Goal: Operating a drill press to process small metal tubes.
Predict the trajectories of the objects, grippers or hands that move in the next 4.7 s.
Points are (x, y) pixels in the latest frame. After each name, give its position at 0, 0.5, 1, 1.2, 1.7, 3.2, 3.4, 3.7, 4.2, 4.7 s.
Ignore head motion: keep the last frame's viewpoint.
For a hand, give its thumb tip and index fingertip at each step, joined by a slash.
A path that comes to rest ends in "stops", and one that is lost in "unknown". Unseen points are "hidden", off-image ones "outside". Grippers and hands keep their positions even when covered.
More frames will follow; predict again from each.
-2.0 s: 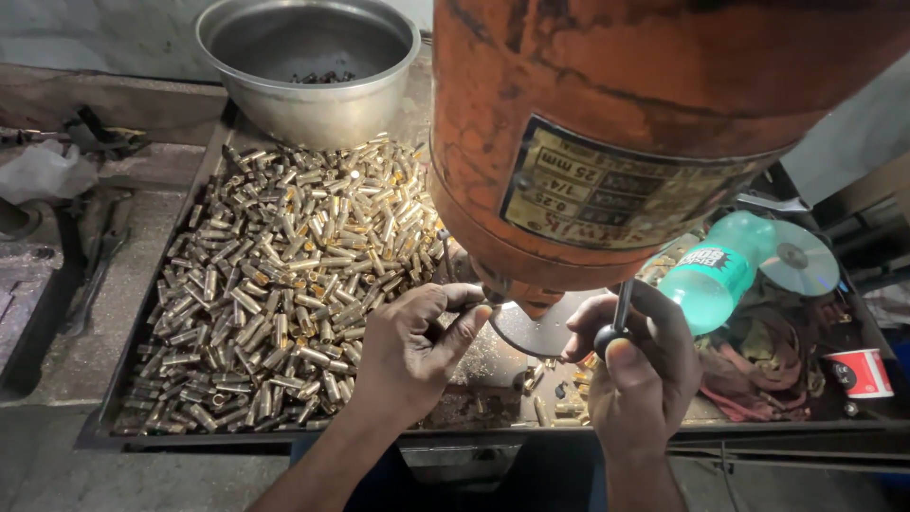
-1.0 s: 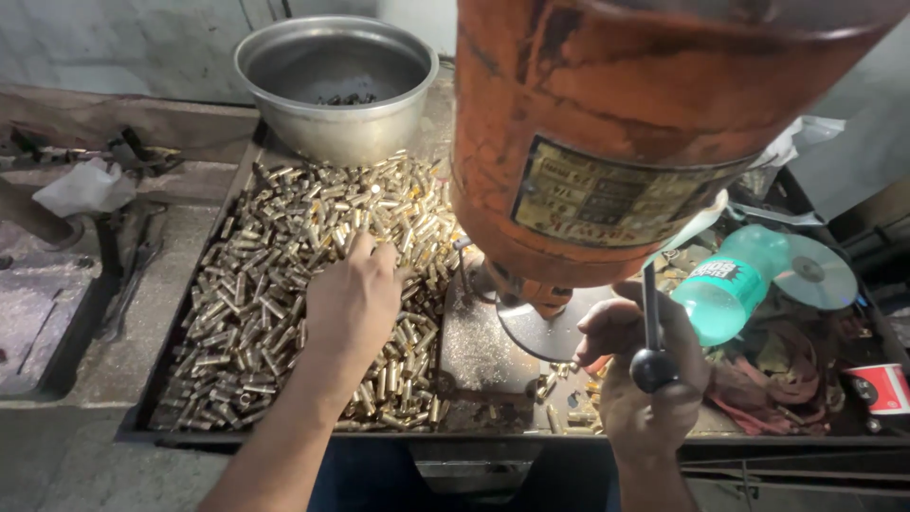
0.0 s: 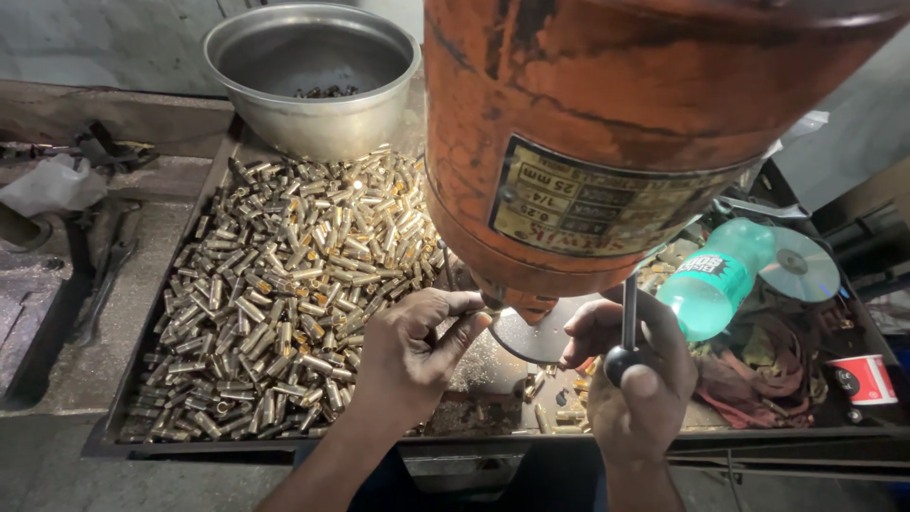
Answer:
drill press feed lever with black knob: (628, 364) (606, 334) (641, 374) (641, 375) (641, 375) (636, 373) (636, 374) (636, 377) (631, 372) (605, 351)
small brass tube: (489, 311) (490, 313) (388, 244) hidden hidden hidden hidden hidden hidden hidden
small brass tube: hidden hidden hidden (357, 251) (455, 318) (383, 231) hidden hidden hidden hidden
small brass tube: hidden hidden hidden hidden hidden hidden hidden (394, 242) (479, 313) (484, 313)
left hand: (483, 322)/(476, 303) (483, 325)/(477, 305) (383, 263)/(378, 265) (364, 284)/(366, 285) (456, 322)/(443, 313) (381, 250)/(374, 260) (360, 254)/(361, 265) (379, 254)/(380, 248) (471, 326)/(469, 304) (476, 325)/(468, 303)
right hand: (655, 370)/(612, 285) (613, 343)/(616, 292) (682, 403)/(614, 288) (686, 402)/(614, 290) (683, 400)/(610, 290) (677, 400)/(611, 289) (679, 399)/(611, 288) (675, 399)/(607, 290) (668, 397)/(603, 289) (615, 352)/(604, 290)

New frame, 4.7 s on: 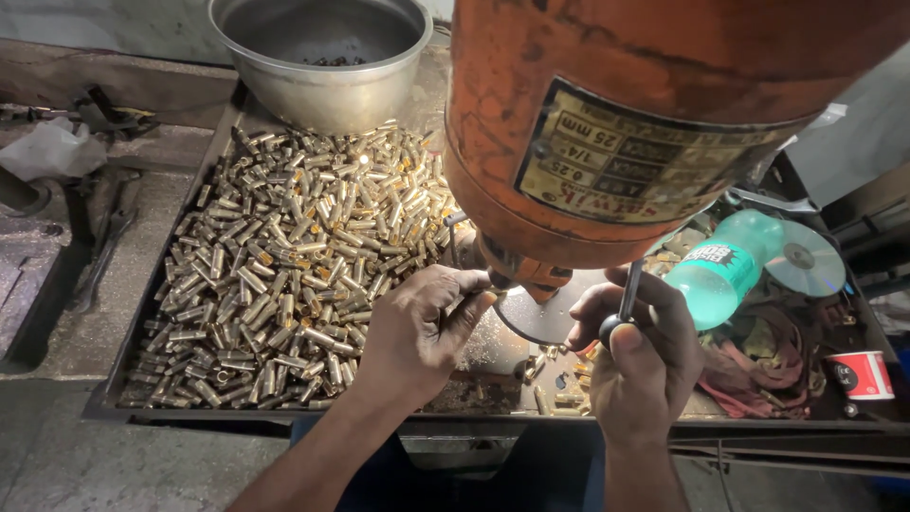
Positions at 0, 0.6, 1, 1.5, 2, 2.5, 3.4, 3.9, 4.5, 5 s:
drill press feed lever with black knob: (620, 331) (650, 353) (659, 356) (663, 359) (659, 358) (659, 359) (615, 327) (661, 358) stops
handful of brass tubes: hidden hidden hidden (372, 278) hidden hidden hidden (363, 295) hidden hidden
left hand: (488, 301)/(480, 280) (429, 255)/(437, 248) (483, 302)/(489, 277) (376, 230)/(393, 247) (410, 267)/(408, 260) (465, 294)/(475, 274) (485, 303)/(482, 281) (391, 259)/(397, 257) (366, 310)/(361, 304) (476, 300)/(474, 280)
right hand: (632, 331)/(620, 271) (700, 383)/(623, 268) (740, 408)/(616, 270) (735, 408)/(617, 270) (731, 403)/(618, 270) (731, 404)/(618, 268) (628, 331)/(620, 270) (721, 405)/(617, 271) (711, 401)/(612, 273) (726, 412)/(612, 272)

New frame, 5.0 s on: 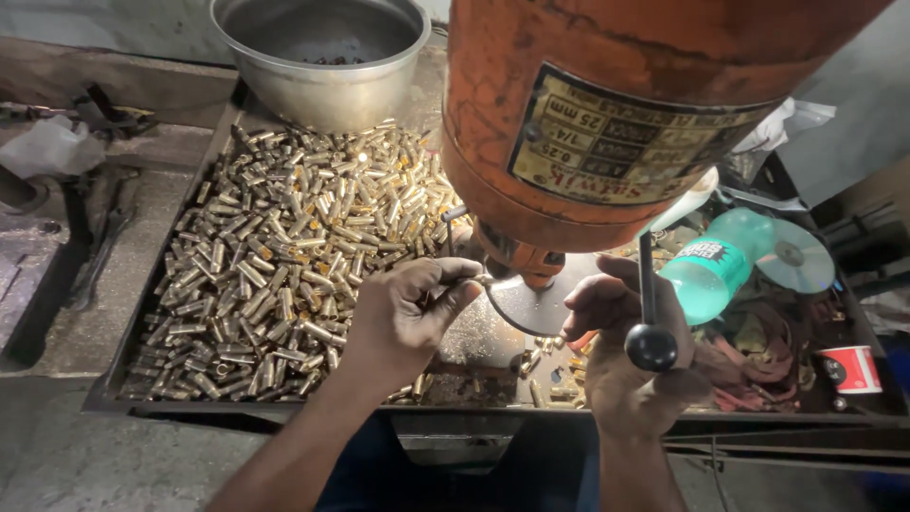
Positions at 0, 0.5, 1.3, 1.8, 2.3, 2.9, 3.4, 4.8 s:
drill press feed lever with black knob: (650, 346) (612, 320) (651, 338) (649, 338) (651, 342) (621, 329) (604, 309) (652, 344)
small brass tube: hidden hidden hidden hidden (467, 285) (491, 282) (494, 284) hidden
left hand: (475, 289)/(473, 271) (486, 290)/(480, 270) (383, 249)/(390, 251) (374, 312)/(378, 314) (464, 295)/(463, 281) (486, 292)/(482, 271) (488, 294)/(484, 272) (335, 292)/(340, 288)
right hand: (717, 394)/(608, 262) (632, 328)/(613, 260) (701, 379)/(610, 260) (699, 380)/(609, 264) (703, 383)/(609, 265) (645, 338)/(614, 262) (612, 316)/(610, 265) (702, 388)/(601, 273)

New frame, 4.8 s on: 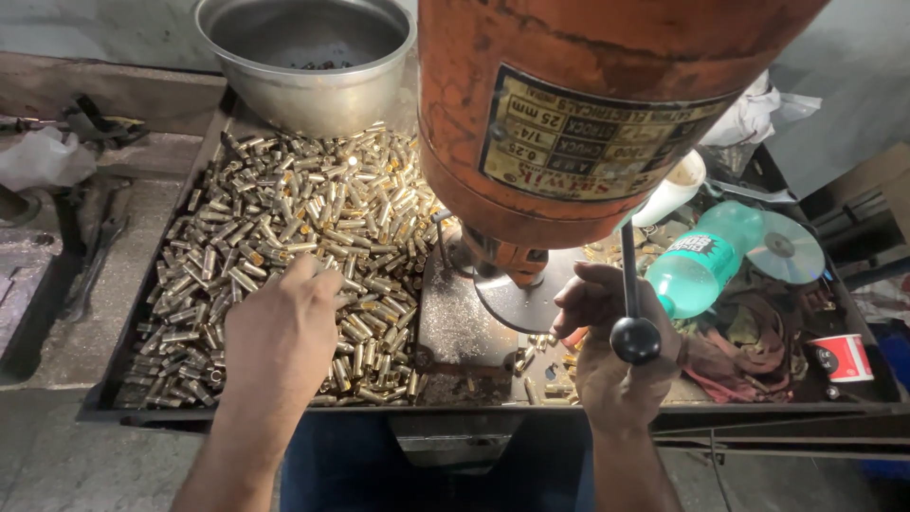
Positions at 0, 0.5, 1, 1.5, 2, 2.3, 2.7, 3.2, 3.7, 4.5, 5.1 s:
drill press feed lever with black knob: (634, 338) (634, 338) (635, 338) (608, 329) (593, 313) (628, 338) (637, 336) stops
green plastic soda bottle: (702, 257) (702, 257) (702, 257) (702, 257) (702, 257) (702, 257) (702, 257) (702, 257) (702, 257) (702, 257) (766, 272)
small brass tube: hidden (458, 288) (465, 280) (479, 284) (479, 285) (479, 285) hidden hidden hidden hidden hidden
handful of brass tubes: hidden hidden hidden hidden hidden (425, 307) (377, 197) hidden hidden hidden hidden
small brass tube: hidden hidden hidden hidden hidden hidden hidden hidden hidden (384, 234) (416, 288)
left hand: (326, 297)/(330, 293) (451, 304)/(449, 288) (460, 293)/(456, 276) (473, 292)/(467, 275) (474, 295)/(468, 275) (473, 296)/(471, 276) (419, 187)/(407, 177) (329, 38)/(313, 57) (339, 111)/(329, 98) (368, 232)/(364, 226) (416, 300)/(410, 275)
right hand: (681, 380)/(585, 270) (695, 388)/(582, 267) (688, 380)/(585, 271) (633, 339)/(587, 266) (607, 319)/(593, 266) (652, 349)/(592, 264) (686, 379)/(592, 268) (691, 375)/(595, 270) (685, 367)/(591, 269) (675, 349)/(607, 274) (742, 305)/(811, 302)

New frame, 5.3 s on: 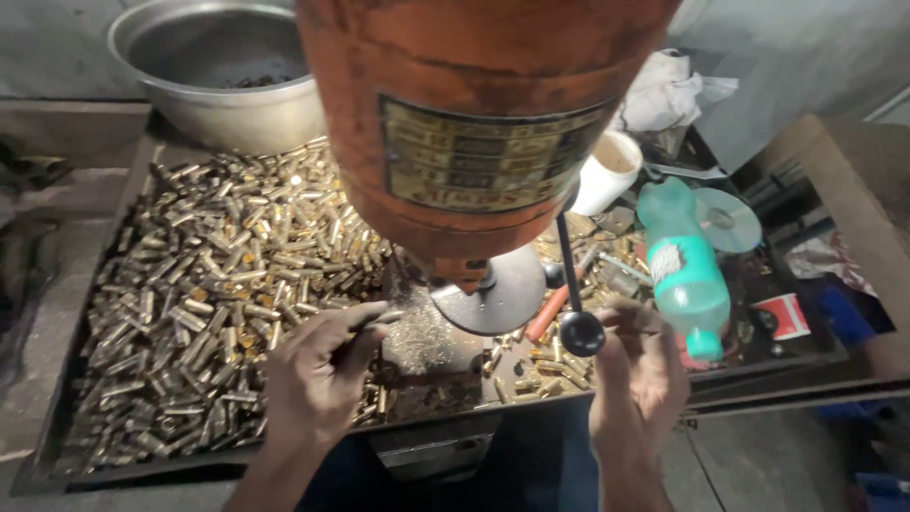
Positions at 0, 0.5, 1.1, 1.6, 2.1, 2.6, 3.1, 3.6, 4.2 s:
drill press feed lever with black knob: (580, 331) (565, 340) (541, 307) (572, 339) (576, 345) (576, 346) (578, 346) (546, 314) (557, 324)
small brass tube: (387, 316) (421, 305) (426, 303) (419, 302) hidden hidden hidden hidden hidden
left hand: (382, 328)/(377, 302) (414, 314)/(409, 295) (419, 319)/(411, 297) (409, 317)/(405, 294) (327, 312)/(330, 309) (347, 312)/(339, 308) (409, 316)/(413, 299) (421, 321)/(414, 301) (419, 323)/(416, 303)
right hand: (611, 332)/(625, 303) (611, 325)/(561, 247) (538, 310)/(548, 238) (632, 332)/(543, 262) (629, 333)/(517, 304) (631, 348)/(513, 311) (634, 348)/(514, 303) (525, 326)/(519, 256) (546, 325)/(513, 258)

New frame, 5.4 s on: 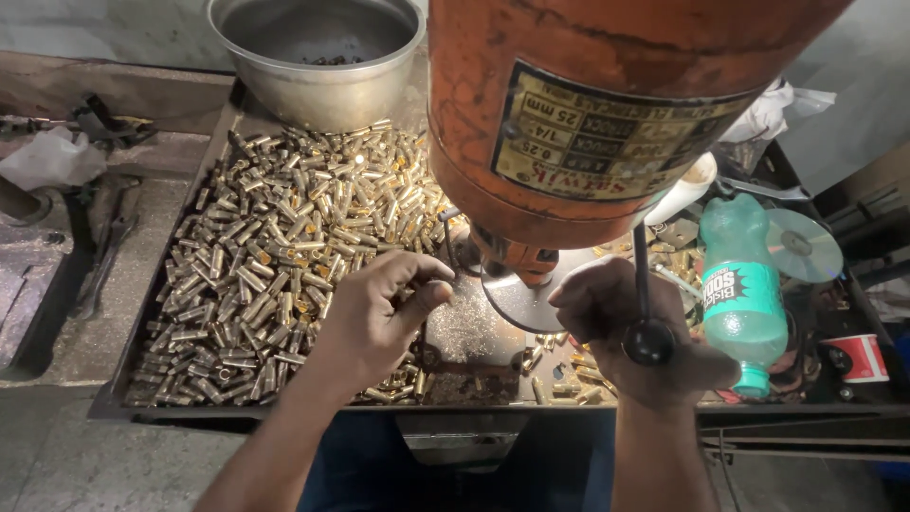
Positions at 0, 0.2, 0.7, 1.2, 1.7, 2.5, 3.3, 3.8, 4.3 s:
drill press feed lever with black knob: (647, 340) (643, 339) (613, 306) (608, 300) (644, 337) (644, 341) (643, 336) (641, 331) (639, 329)
small brass tube: hidden hidden hidden hidden hidden hidden (450, 269) (422, 255) (399, 250)
left hand: (442, 293)/(444, 276) (463, 292)/(462, 274) (477, 295)/(473, 277) (477, 296)/(473, 276) (410, 263)/(406, 262) (421, 293)/(418, 275) (438, 288)/(438, 259) (401, 258)/(405, 248) (378, 245)/(394, 228)
right hand: (730, 356)/(574, 295) (731, 370)/(576, 286) (595, 319)/(595, 248) (584, 307)/(583, 256) (716, 349)/(583, 266) (694, 346)/(587, 268) (687, 339)/(581, 266) (688, 334)/(582, 260) (690, 335)/(585, 257)

